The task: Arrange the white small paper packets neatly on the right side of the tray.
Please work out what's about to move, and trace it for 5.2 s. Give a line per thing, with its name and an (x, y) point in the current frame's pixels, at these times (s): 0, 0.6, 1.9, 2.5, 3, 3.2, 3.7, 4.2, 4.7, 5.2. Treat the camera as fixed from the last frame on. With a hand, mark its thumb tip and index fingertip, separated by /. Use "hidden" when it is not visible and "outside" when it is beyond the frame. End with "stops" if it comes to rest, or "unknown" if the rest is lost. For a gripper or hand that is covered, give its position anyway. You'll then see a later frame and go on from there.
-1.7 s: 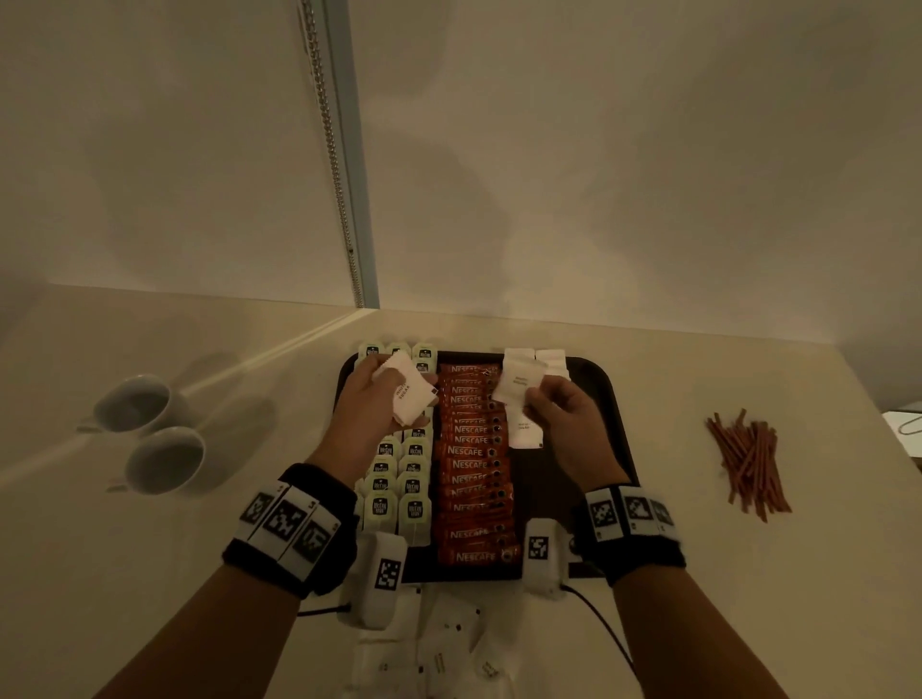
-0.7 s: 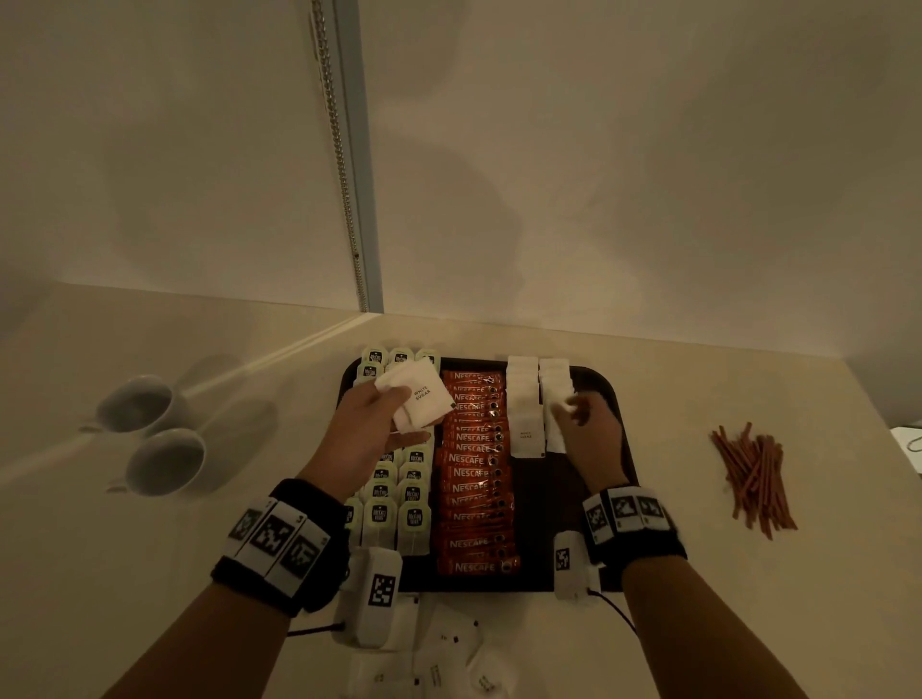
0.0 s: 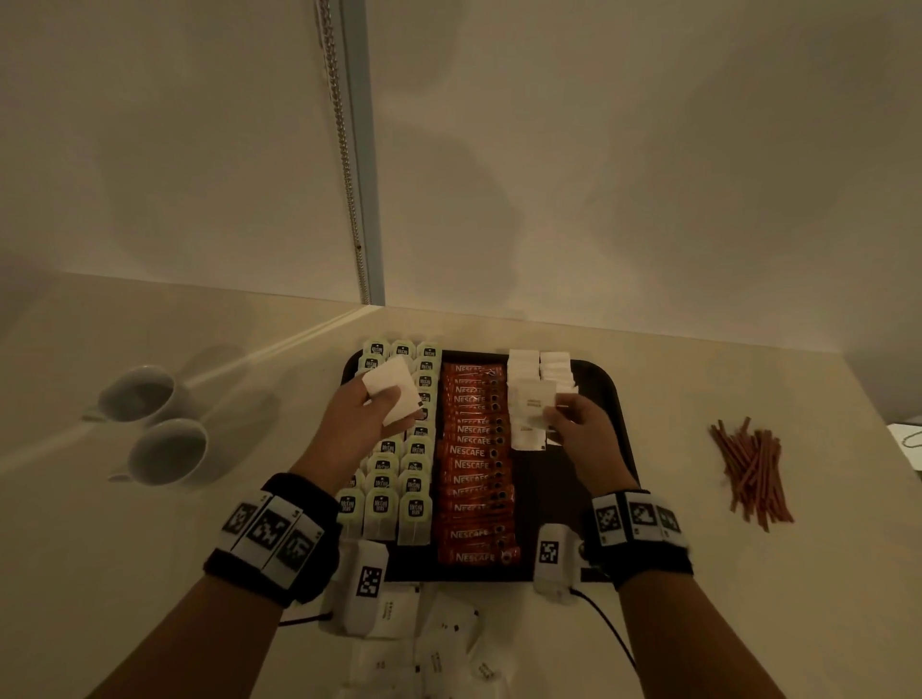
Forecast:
small stack of white paper packets: (393, 389) (401, 394) (567, 437) (563, 449) (563, 449) (563, 449) (563, 449) (563, 449) hidden hidden
white paper packet: (533, 402) (561, 431) hidden hidden hidden hidden hidden hidden hidden hidden
handful of white paper packets: (488, 672) (488, 672) (488, 672) (488, 672) (491, 610) (481, 600) (494, 584) (501, 497) (445, 425) (445, 388)
left hand: (394, 388)/(396, 368) (386, 388)/(395, 376) (213, 599)/(234, 591) (133, 696)/(161, 688) outside outside outside (293, 613)/(314, 605) (427, 422)/(471, 445) (475, 428)/(473, 399)
right hand: (547, 409)/(544, 398) (544, 442)/(553, 436) (579, 439)/(587, 436) outside/(471, 610) outside/(488, 600) outside/(488, 613) (458, 691)/(486, 632) (459, 595)/(457, 570) (388, 517)/(407, 429) (492, 395)/(464, 395)

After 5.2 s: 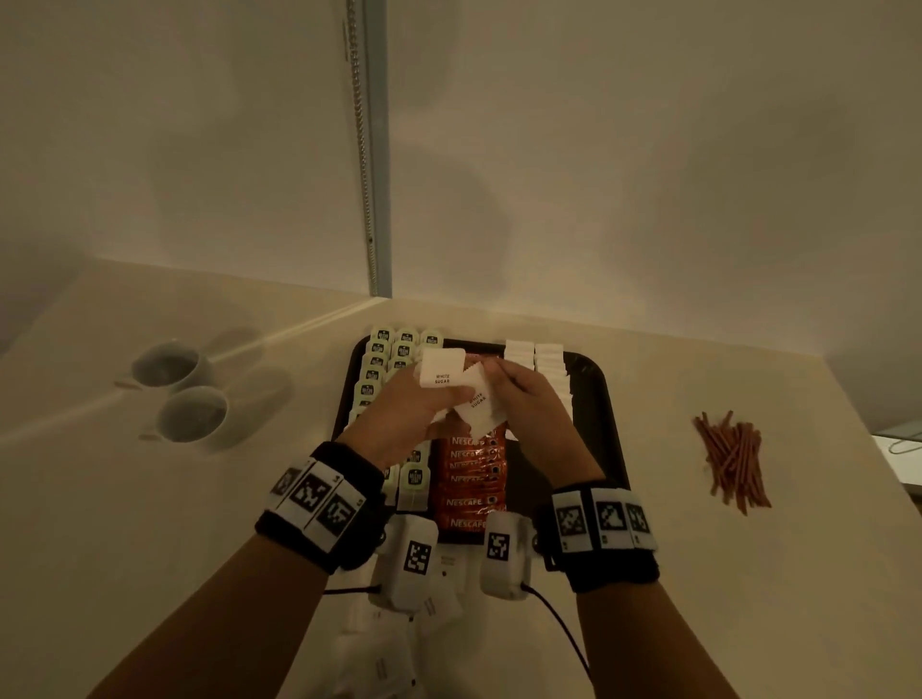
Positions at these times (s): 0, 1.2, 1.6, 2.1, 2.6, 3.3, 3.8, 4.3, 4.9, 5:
handful of white paper packets: (447, 378) (409, 395) (412, 397) (437, 380) (423, 401) (431, 398) (414, 380) stops
white paper packet: (480, 399) (530, 434) (522, 430) (522, 430) (521, 430) (521, 430) (521, 430) (521, 430) (521, 430) hidden
white paper packet: hidden hidden hidden hidden (569, 413) (550, 431) hidden hidden hidden hidden
white paper packet: hidden hidden hidden hidden hidden hidden (464, 388) (469, 372) (532, 388) (531, 421)
left hand: (472, 391)/(471, 365) (411, 364)/(432, 362) (410, 372)/(428, 361) (443, 362)/(449, 356) (424, 380)/(438, 364) (438, 377)/(444, 369) (443, 377)/(441, 368) (459, 380)/(455, 356) (426, 365)/(424, 355) (421, 365)/(417, 354)
right hand: (488, 363)/(463, 363) (543, 438)/(545, 432) (537, 430)/(546, 427) (460, 369)/(457, 366) (580, 418)/(579, 409) (537, 389)/(544, 383) (481, 366)/(478, 360) (473, 374)/(485, 362) (543, 394)/(540, 375) (549, 422)/(546, 407)

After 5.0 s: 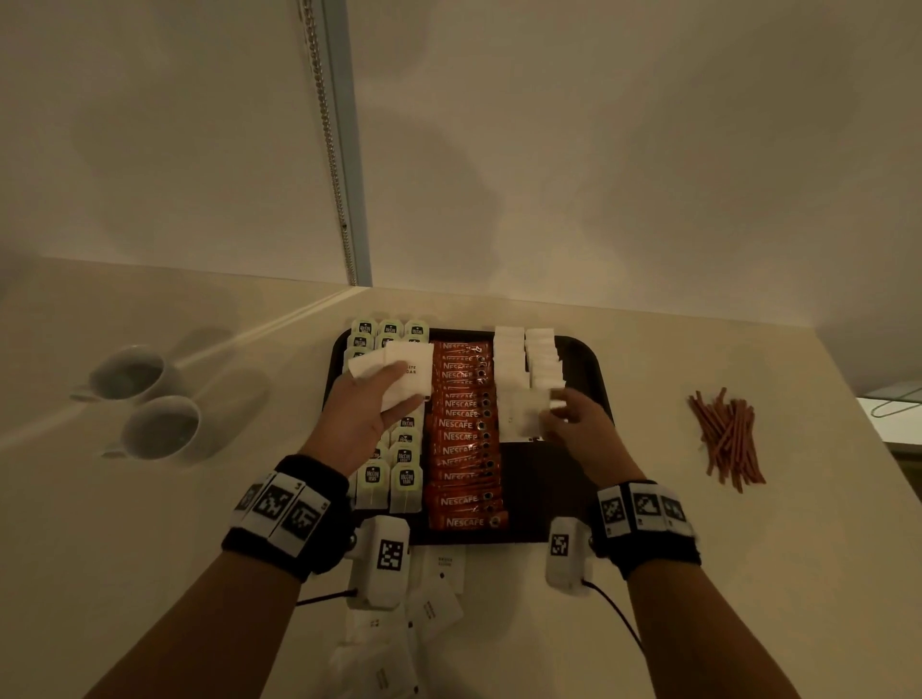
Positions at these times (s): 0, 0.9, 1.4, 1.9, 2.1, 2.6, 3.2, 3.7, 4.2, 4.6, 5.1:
handful of white paper packets: (399, 370) (408, 367) (397, 379) (396, 372) (400, 373) (443, 361) (537, 439) (514, 454) stops
white paper packet: (524, 414) (515, 438) (515, 438) (515, 438) (515, 438) hidden hidden hidden hidden hidden hidden
white paper packet: hidden hidden (520, 376) (555, 433) (553, 435) hidden hidden hidden (550, 443) stops
large bunch of white paper packets: (398, 630) (398, 630) (398, 630) (398, 630) (398, 630) (398, 630) (398, 630) (398, 630) (394, 629) (398, 611) (401, 605)
left hand: (405, 363)/(401, 351) (412, 369)/(409, 350) (393, 364)/(408, 354) (375, 347)/(395, 351) (380, 352)/(394, 351) (436, 369)/(440, 366) (293, 497)/(308, 491) (227, 585)/(244, 580) (368, 620)/(380, 577) (373, 612)/(379, 564) (391, 633)/(380, 572)
right hand: (542, 414)/(539, 397) (499, 398)/(504, 403) (528, 381)/(520, 374) (567, 432)/(573, 427) (563, 431)/(574, 429) (454, 378)/(456, 376) (549, 443)/(553, 433) (523, 449)/(538, 451) (388, 689)/(417, 581) (375, 674)/(397, 582) (402, 629)/(403, 575)

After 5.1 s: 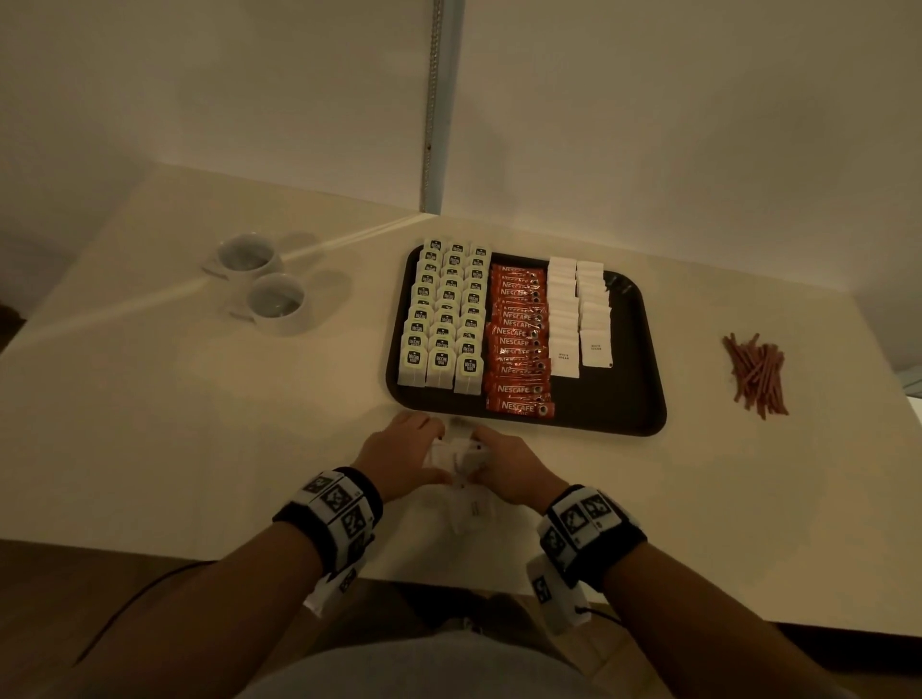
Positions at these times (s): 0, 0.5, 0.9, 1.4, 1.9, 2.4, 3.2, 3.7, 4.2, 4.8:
large bunch of white paper packets: (458, 467) (519, 431) (525, 430) (542, 423) (551, 418) (520, 371) (516, 290) (514, 287) (508, 294) (496, 255)
left hand: (456, 474)/(446, 433) (443, 472)/(435, 427) (479, 529)/(496, 505) (496, 501)/(494, 472) (493, 471)/(486, 435) (508, 332)/(532, 341) (496, 277)/(517, 257) (520, 248)/(543, 255) (528, 280)/(536, 266) (533, 254)/(530, 231)
right hand: (465, 472)/(465, 437) (526, 440)/(524, 418) (534, 435)/(530, 414) (550, 429)/(548, 407) (559, 424)/(556, 398) (531, 369)/(517, 351) (575, 262)/(575, 235) (529, 259)/(526, 228) (524, 262)/(520, 237) (551, 267)/(554, 245)

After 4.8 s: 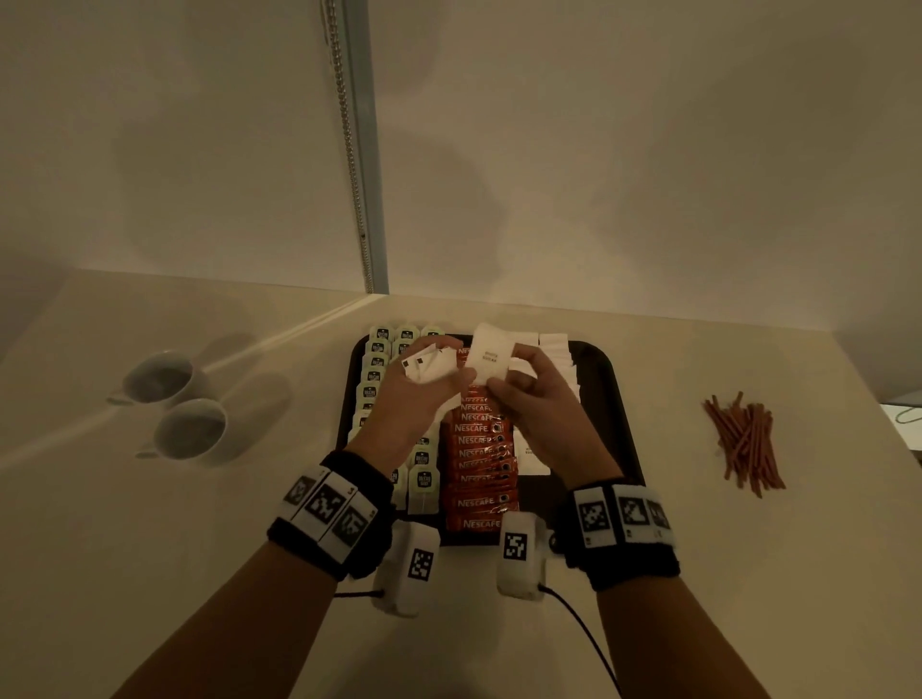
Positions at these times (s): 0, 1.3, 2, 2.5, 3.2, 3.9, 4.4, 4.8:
large bunch of white paper packets: (431, 373) (421, 408) (435, 402) (418, 390) (413, 410) (422, 409) (411, 394) (423, 405)
white paper packet: (490, 355) (572, 448) (568, 455) stops
white paper packet: hidden hidden hidden (478, 397) (552, 459) (532, 465) (536, 474) (536, 474)
left hand: (471, 372)/(464, 348) (425, 390)/(434, 371) (446, 392)/(446, 370) (450, 385)/(433, 360) (412, 392)/(422, 373) (423, 397)/(420, 381) (443, 380)/(441, 373) (461, 395)/(449, 380)
right hand: (494, 382)/(496, 357) (585, 454)/(588, 446) (529, 396)/(532, 396) (471, 408)/(480, 378) (560, 462)/(566, 453) (532, 445)/(546, 443) (480, 388)/(470, 379) (480, 378)/(486, 357)

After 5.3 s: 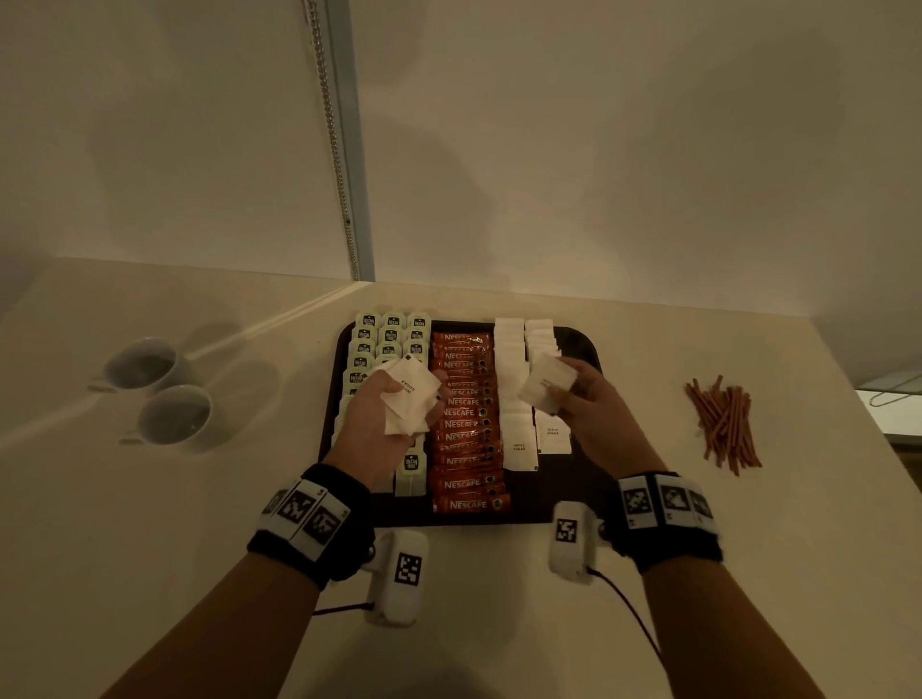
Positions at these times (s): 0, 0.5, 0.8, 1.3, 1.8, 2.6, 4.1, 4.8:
large bunch of white paper packets: (408, 396) (404, 397) (408, 394) (416, 384) (408, 370) (395, 405) (410, 371) (398, 386)
white paper packet: (547, 383) (556, 447) (556, 449) hidden hidden hidden hidden hidden
white paper packet: hidden hidden hidden (436, 361) (447, 395) (525, 455) (519, 460) (519, 460)
white paper packet: hidden hidden hidden hidden hidden hidden (458, 371) (558, 456)
left hand: (407, 384)/(423, 358) (404, 381)/(412, 366) (410, 379)/(416, 365) (437, 380)/(431, 361) (436, 363)/(427, 349) (392, 388)/(410, 372) (442, 370)/(432, 353) (391, 370)/(408, 361)
right hand: (549, 389)/(546, 362) (562, 446)/(576, 430) (561, 447)/(582, 434) (455, 359)/(459, 358) (456, 388)/(454, 392) (531, 455)/(536, 449) (468, 379)/(466, 376) (570, 457)/(578, 448)

